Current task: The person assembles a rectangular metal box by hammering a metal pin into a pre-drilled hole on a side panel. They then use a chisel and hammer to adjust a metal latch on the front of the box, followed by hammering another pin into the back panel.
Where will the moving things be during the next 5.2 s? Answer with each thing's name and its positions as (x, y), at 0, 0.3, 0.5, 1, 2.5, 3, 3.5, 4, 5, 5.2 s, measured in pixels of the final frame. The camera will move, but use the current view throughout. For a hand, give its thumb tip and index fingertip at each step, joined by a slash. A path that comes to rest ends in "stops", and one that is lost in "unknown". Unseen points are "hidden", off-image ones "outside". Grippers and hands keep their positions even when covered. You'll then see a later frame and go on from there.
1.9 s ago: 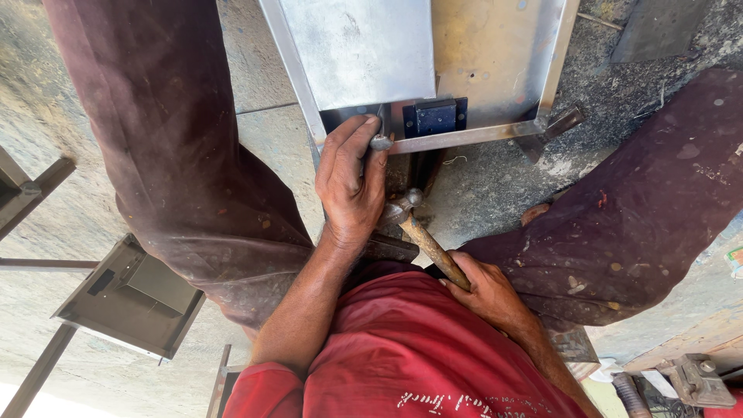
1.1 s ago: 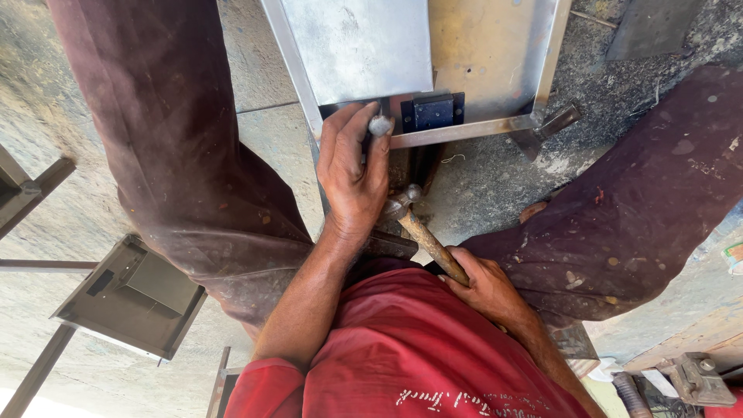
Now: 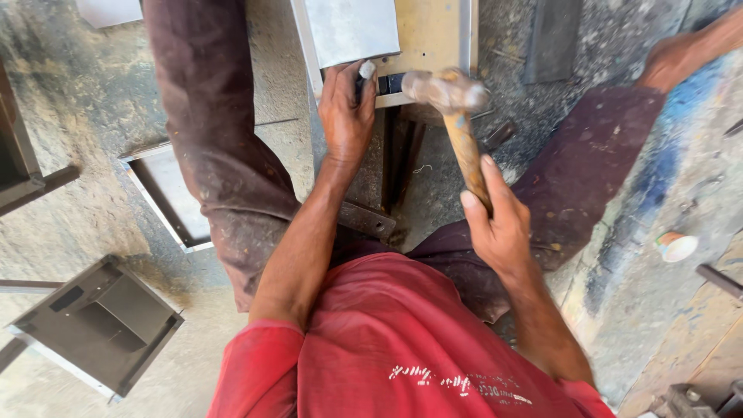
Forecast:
heavy hammer with yellowish wooden handle: (463, 142) (450, 124) (534, 164) (485, 121) (510, 147) (497, 145) stops
short steel punch: (366, 73) (367, 74) (368, 71) (360, 74) (447, 169) (464, 150) (440, 169) hidden hidden hidden
thin flat metal chisel strip: (275, 122) (275, 122) (275, 122) (275, 122) (275, 122) (275, 122) (261, 127) (253, 129) (208, 165) (223, 145)
left hand: (371, 76)/(362, 63) (371, 77)/(360, 67) (371, 78)/(360, 67) (367, 76)/(357, 67) (462, 175)/(448, 164) (335, 195)/(332, 176) (280, 111)/(286, 118) (268, 110)/(259, 118) (198, 144)/(225, 146) (199, 124)/(231, 130)
right hand: (466, 197)/(486, 161) (469, 193)/(482, 158) (477, 198)/(483, 171) (486, 185)/(502, 148) (489, 136)/(493, 125) (459, 135)/(464, 123) (428, 157)/(432, 150) (472, 130)/(489, 124) (438, 24)/outside (456, 47)/(435, 26)

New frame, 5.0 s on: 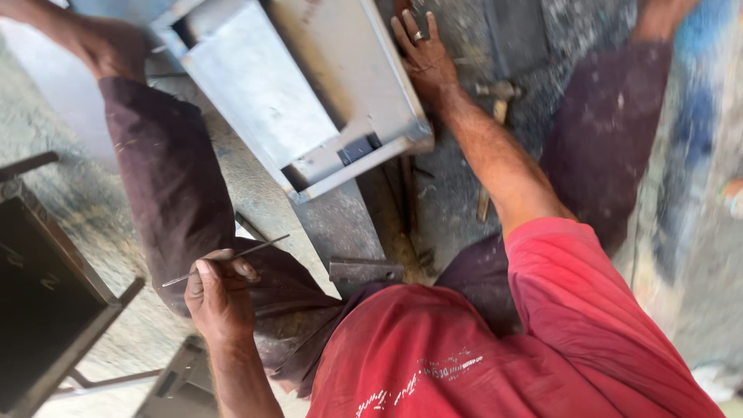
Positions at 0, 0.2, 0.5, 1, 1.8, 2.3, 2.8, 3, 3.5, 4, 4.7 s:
rectangular sheet-metal door panel with latch: (300, 81) (300, 81) (300, 81) (300, 81) (339, 172) (334, 223) (319, 306) (309, 347) outside stops
ball-peen hammer with red handle: (402, 9) (402, 9) (450, 147) (395, 308) (401, 279) (401, 279) (401, 279) (401, 279) (401, 282) (403, 354) (419, 407)
thin flat metal chisel strip: (226, 260) (226, 242) (223, 207) (261, 176) (255, 183) (293, 162) (325, 144) (336, 138) hidden hidden hidden
left hand: (200, 265)/(224, 255) (194, 250)/(223, 241) (232, 204)/(241, 194) (254, 184)/(264, 171) (268, 212)/(258, 183) (337, 161)/(333, 148) unknown
right hand: (387, 56)/(370, 28) (415, 70)/(386, 58) (463, 120)/(461, 116) (392, 232)/(385, 231) (378, 153)/(377, 141) (384, 146)/(380, 129) (383, 147)/(379, 131) (381, 144)/(377, 133) (420, 280)/(420, 265) (446, 298)/(450, 272) (447, 313)/(451, 302)

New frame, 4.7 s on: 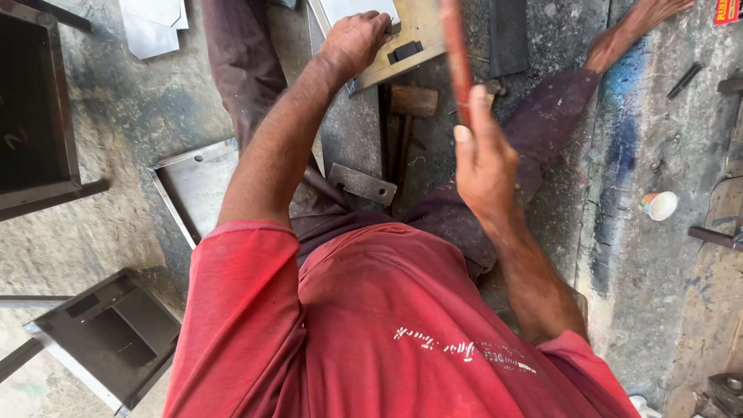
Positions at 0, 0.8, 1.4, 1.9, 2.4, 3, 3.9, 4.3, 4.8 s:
ball-peen hammer with red handle: (459, 64) (431, 62) (452, 49) (435, 53) (460, 38) (448, 41) (443, 38) (470, 35) (448, 41)

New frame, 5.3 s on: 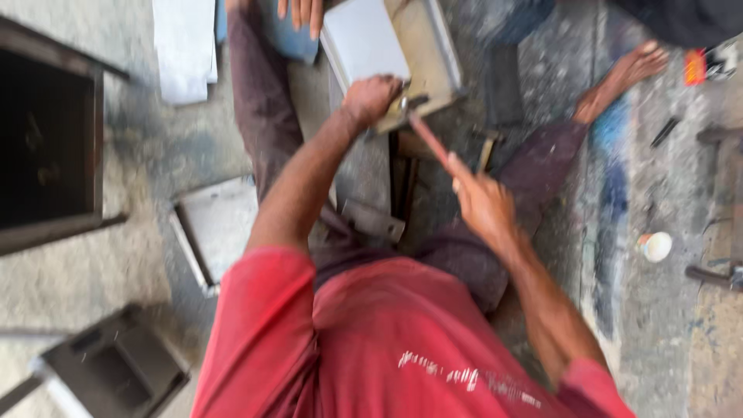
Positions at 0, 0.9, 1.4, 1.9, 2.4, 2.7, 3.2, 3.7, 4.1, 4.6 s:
rectangular sheet-metal door panel with latch: (383, 46) (383, 46) (383, 46) (383, 46) (396, 36) (418, 31) (459, 148) (430, 263) (424, 259) (425, 259)
ball-peen hammer with red handle: (433, 142) (455, 210) stops
thin flat metal chisel strip: hidden (391, 87) (399, 90) (440, 141) (478, 189) (479, 215) (521, 258) (442, 274) (421, 269) (413, 269)
left hand: (399, 88)/(399, 84) (376, 68)/(373, 46) (377, 71)/(374, 48) (376, 68)/(373, 45) (401, 118)/(409, 92) (405, 77)/(411, 58) (349, 95)/(353, 69) (370, 216)/(381, 201) stops
right hand: (457, 178)/(458, 146) (405, 98)/(410, 86) (405, 87)/(404, 85) (440, 67)/(440, 70) (521, 185)/(515, 190) (521, 213)/(508, 214) (593, 272)/(578, 266) (471, 272)/(471, 268) (439, 264)/(442, 262) (426, 268)/(428, 265)

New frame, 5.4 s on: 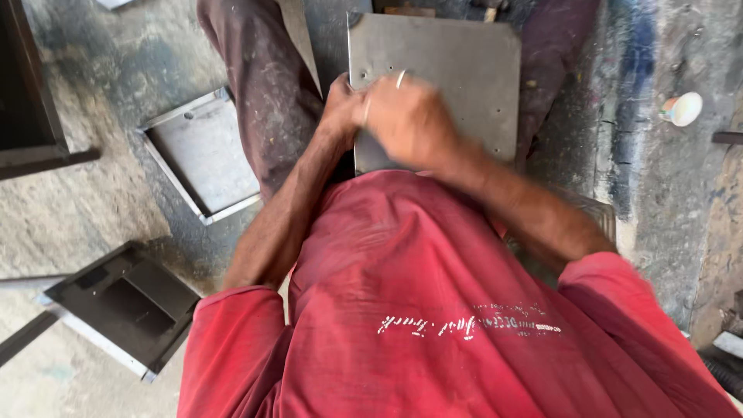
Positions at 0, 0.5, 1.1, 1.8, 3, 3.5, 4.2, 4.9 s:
rectangular sheet-metal door panel with latch: (439, 91) (464, 79) outside outside outside outside outside outside
ball-peen hammer with red handle: (462, 83) (462, 83) (462, 83) (462, 83) (462, 83) (462, 83) (462, 83) (456, 67)
left hand: (386, 83)/(372, 71) (386, 84)/(381, 63) (188, 75)/(194, 55) (191, 74)/(188, 57) (202, 1)/outside outside outside outside
right hand: (375, 118)/(384, 114) (360, 128)/(383, 124) outside outside outside outside outside (439, 68)/(444, 65)

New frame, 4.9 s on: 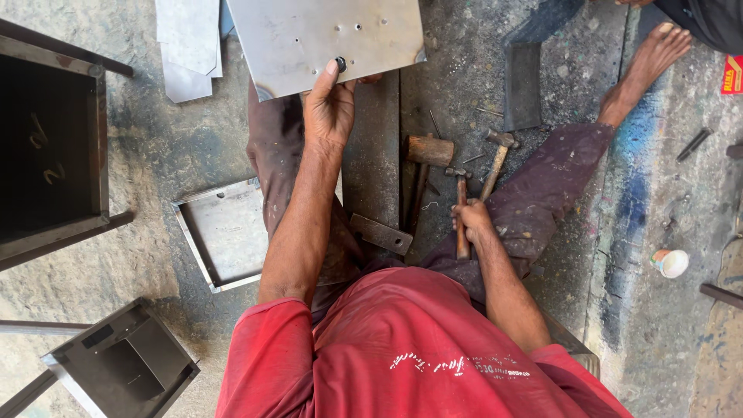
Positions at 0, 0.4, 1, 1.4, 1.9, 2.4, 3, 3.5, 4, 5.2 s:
rectangular sheet-metal door panel with latch: (327, 33) (339, 39) (335, 34) (334, 17) (335, 18) (333, 15) (333, 20) (333, 30) (342, 46) (336, 12)
ball-peen hammer with red handle: (462, 211) (494, 161) (421, 221) (418, 221) (418, 221) (418, 221) (416, 216) (426, 75) (491, 64) (394, 47)
left hand: (333, 66)/(325, 47) (343, 66)/(351, 57) (340, 65)/(344, 53) (339, 65)/(342, 52) (331, 63)/(338, 53) (335, 70)/(338, 60) (350, 64)/(346, 48) (361, 73)/(352, 52) stops
right hand: (447, 202)/(453, 197) (484, 187)/(500, 157) (431, 237)/(430, 213) (386, 114)/(401, 80) (362, 60)/(361, 45) (374, 49)/(371, 28) (420, 238)/(423, 235) (444, 143)/(458, 99) (465, 122)/(499, 75) (440, 121)/(441, 73)

